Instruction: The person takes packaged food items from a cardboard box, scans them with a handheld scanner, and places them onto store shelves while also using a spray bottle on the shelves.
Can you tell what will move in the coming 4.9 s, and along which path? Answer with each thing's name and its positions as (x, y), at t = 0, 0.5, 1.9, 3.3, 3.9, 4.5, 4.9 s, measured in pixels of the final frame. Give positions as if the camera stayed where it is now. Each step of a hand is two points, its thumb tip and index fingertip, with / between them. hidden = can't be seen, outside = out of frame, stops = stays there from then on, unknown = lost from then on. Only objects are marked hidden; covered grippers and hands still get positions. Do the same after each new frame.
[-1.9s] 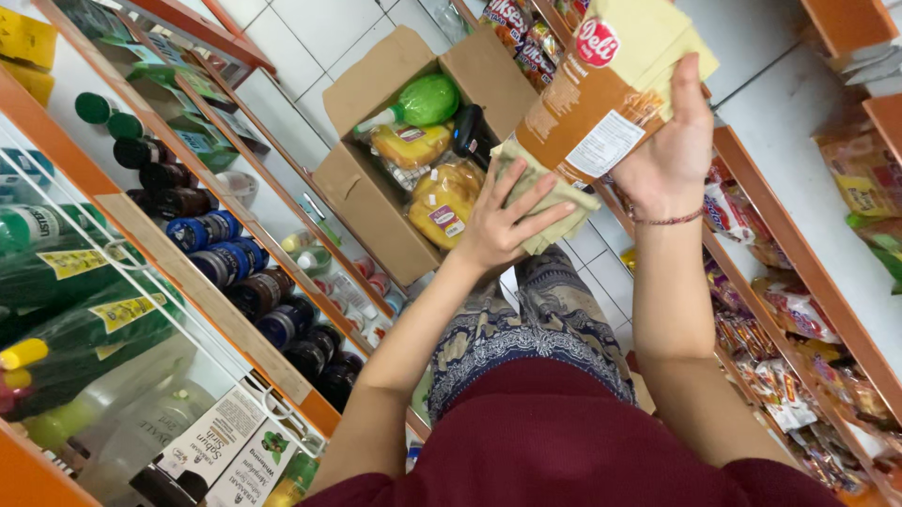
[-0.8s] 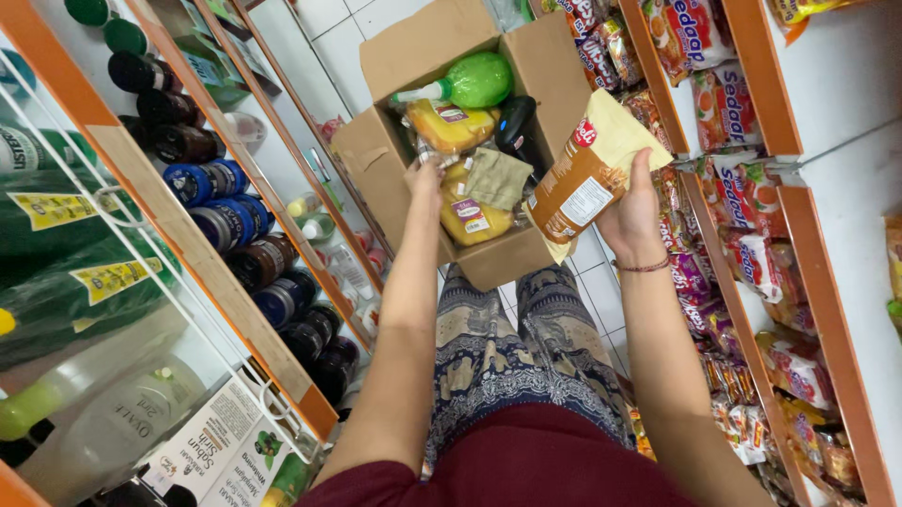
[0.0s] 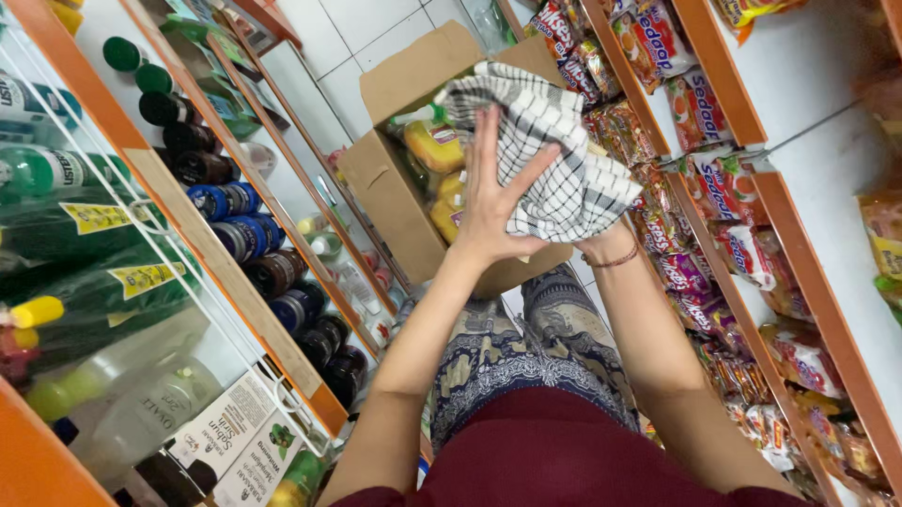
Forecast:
brown and cream Deli croissant packet: hidden hidden (620, 97) (642, 161) (615, 153) (614, 95) (655, 64)
black and white checkered cloth: (543, 155) (575, 149) (642, 212) (457, 166) (450, 180) stops
black handheld barcode scanner: (513, 147) (513, 147) (513, 147) (513, 147) (513, 147) (503, 99) (534, 149)
left hand: (556, 237)/(550, 157) (562, 234)/(564, 164) (630, 281)/(642, 187) (503, 198)/(467, 171) (511, 147)/(484, 147) (514, 121)/(486, 88) (555, 179)/(543, 161)
right hand: (579, 155)/(540, 139) (606, 152)/(565, 123) (681, 162)/(620, 131) (679, 165)/(622, 143) (643, 145)/(606, 142) (620, 121)/(615, 96) (609, 116)/(639, 71)

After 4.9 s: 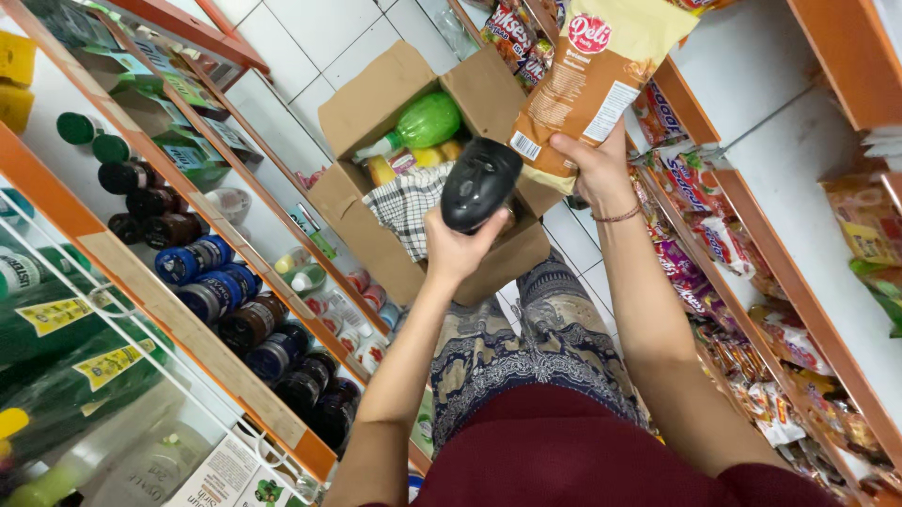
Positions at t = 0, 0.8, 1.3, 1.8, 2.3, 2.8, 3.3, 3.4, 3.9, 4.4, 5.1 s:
brown and cream Deli croissant packet: (592, 82) (607, 110) (615, 156) (710, 212) outside outside outside outside outside outside outside
black handheld barcode scanner: (479, 183) (464, 174) (486, 175) (492, 198) stops
left hand: (503, 212)/(490, 194) (482, 215)/(457, 180) (493, 212)/(499, 171) (691, 275)/(677, 195) outside outside outside outside outside outside outside
right hand: (553, 138)/(579, 89) (563, 149)/(614, 108) (578, 182)/(625, 150) (696, 285)/(702, 216) (801, 458)/outside outside outside outside outside outside outside

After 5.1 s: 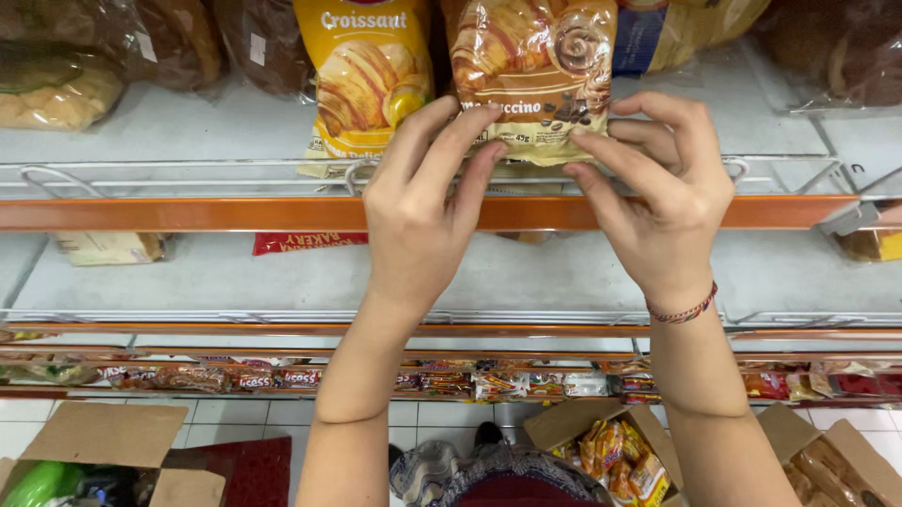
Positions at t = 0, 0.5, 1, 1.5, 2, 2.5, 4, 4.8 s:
brown and cream Deli croissant packet: (533, 63) (525, 51) (513, 51) (517, 53) (519, 65) (498, 102) hidden hidden
black and white checkered cloth: outside outside outside outside outside outside outside (7, 504)
left hand: (494, 147)/(483, 111) (475, 137)/(475, 106) (456, 137)/(470, 107) (464, 130)/(471, 66) (453, 148)/(476, 78) (390, 248)/(381, 229) outside (65, 478)/(24, 493)
right hand: (569, 161)/(583, 130) (572, 154)/(565, 130) (557, 167)/(554, 140) (556, 162)/(554, 117) (555, 165)/(553, 139) (475, 248)/(478, 241) outside (59, 477)/(58, 474)

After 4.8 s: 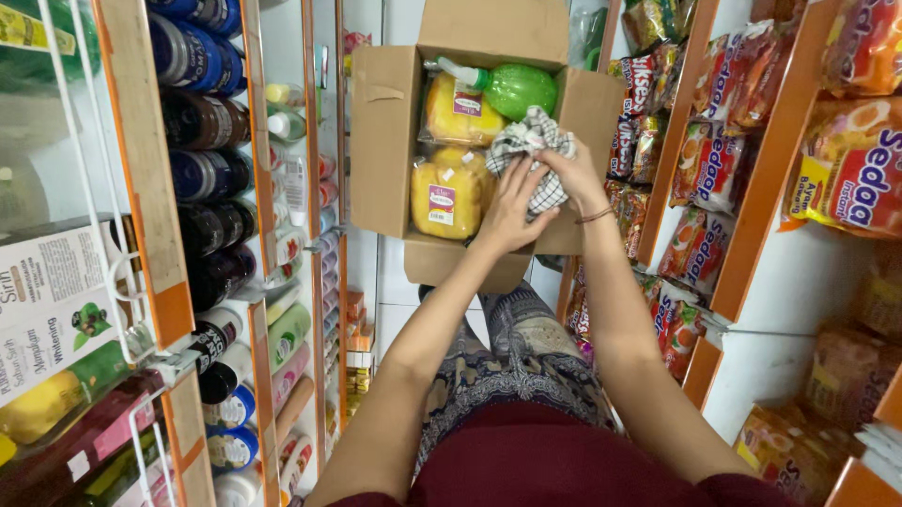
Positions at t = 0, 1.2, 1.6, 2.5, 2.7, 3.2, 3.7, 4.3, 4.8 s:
black and white checkered cloth: (533, 152) (554, 163) (544, 137) hidden hidden (512, 14) stops
green spray bottle: (514, 89) (514, 89) (514, 89) (514, 89) (514, 89) (514, 89) (514, 89) (514, 89) outside
yellow bread in clear wrapper: (462, 110) (462, 114) (403, 148) (500, 133) (516, 138) (523, 104) (593, 53) (613, 56) (576, 39)
open brown cardboard box: (482, 145) (482, 145) (482, 145) (482, 145) (482, 145) (499, 131) (490, 73) (491, 59) (491, 59)
left hand: (551, 209)/(542, 167) (457, 130)/(446, 127) (382, 177)/(380, 170) (469, 164)/(461, 147) (423, 182)/(409, 164) (407, 181)/(394, 141) (410, 123)/(394, 75) outside outside
right hand: (542, 154)/(542, 135) (569, 160)/(569, 145) (563, 131)/(557, 117) (523, 144)/(541, 120) (533, 153)/(559, 138) (539, 117)/(562, 100) (608, 78)/(619, 61) (619, 92)/(631, 78) (587, 77)/(602, 65)

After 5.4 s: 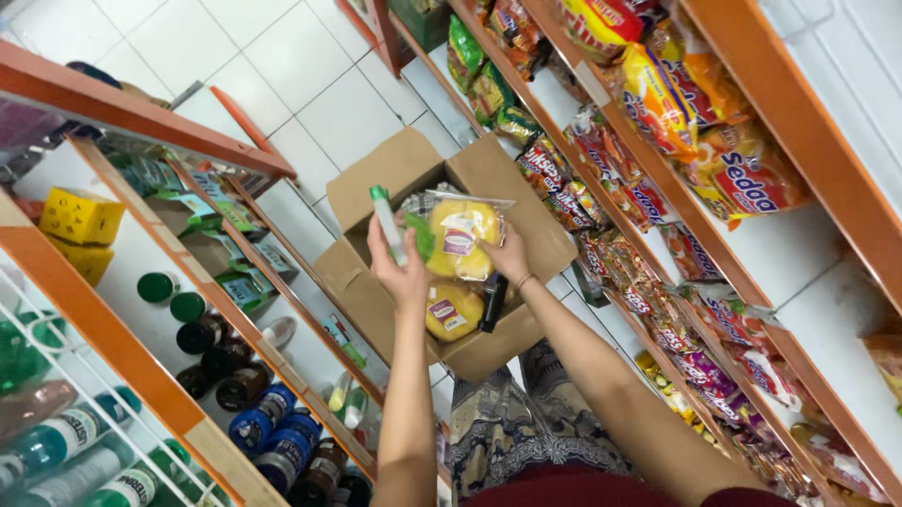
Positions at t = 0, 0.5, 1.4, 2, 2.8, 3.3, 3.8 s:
green spray bottle: (409, 234) (585, 253) outside outside outside outside outside
yellow bread in clear wrapper: (464, 238) (453, 223) stops
left hand: (410, 230)/(378, 213) (544, 218)/(523, 180) outside outside outside outside outside
right hand: (478, 240)/(491, 219) (520, 283)/(542, 204) (828, 458)/outside outside outside outside outside

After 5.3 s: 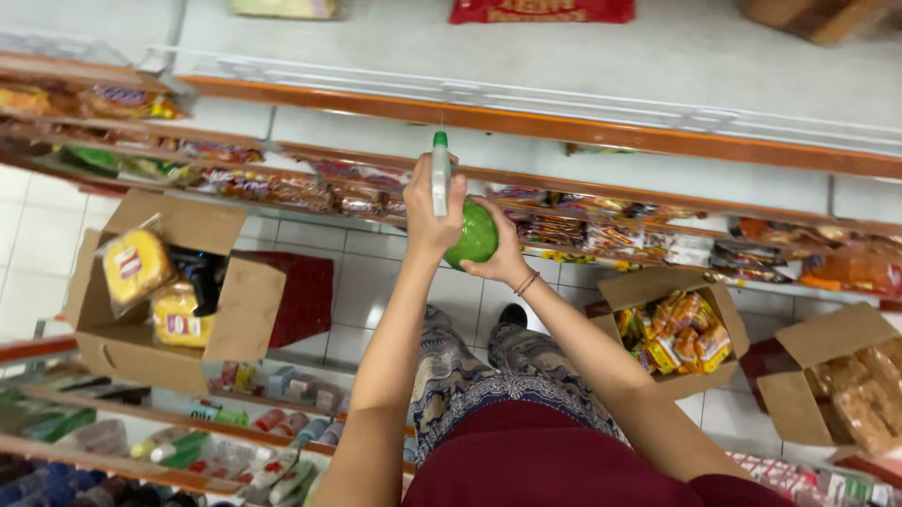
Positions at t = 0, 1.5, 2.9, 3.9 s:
green spray bottle: (467, 230) (140, 201) (142, 239) (27, 235)
open brown cardboard box: (169, 293) (169, 293) (121, 278) (29, 264)
left hand: (463, 173)/(455, 160) (77, 168)/(38, 145) (187, 325)/(165, 341) (99, 322)/(78, 334)
right hand: (462, 261)/(476, 198) (179, 233)/(166, 175) (154, 254)/(137, 222) (31, 253)/(27, 217)

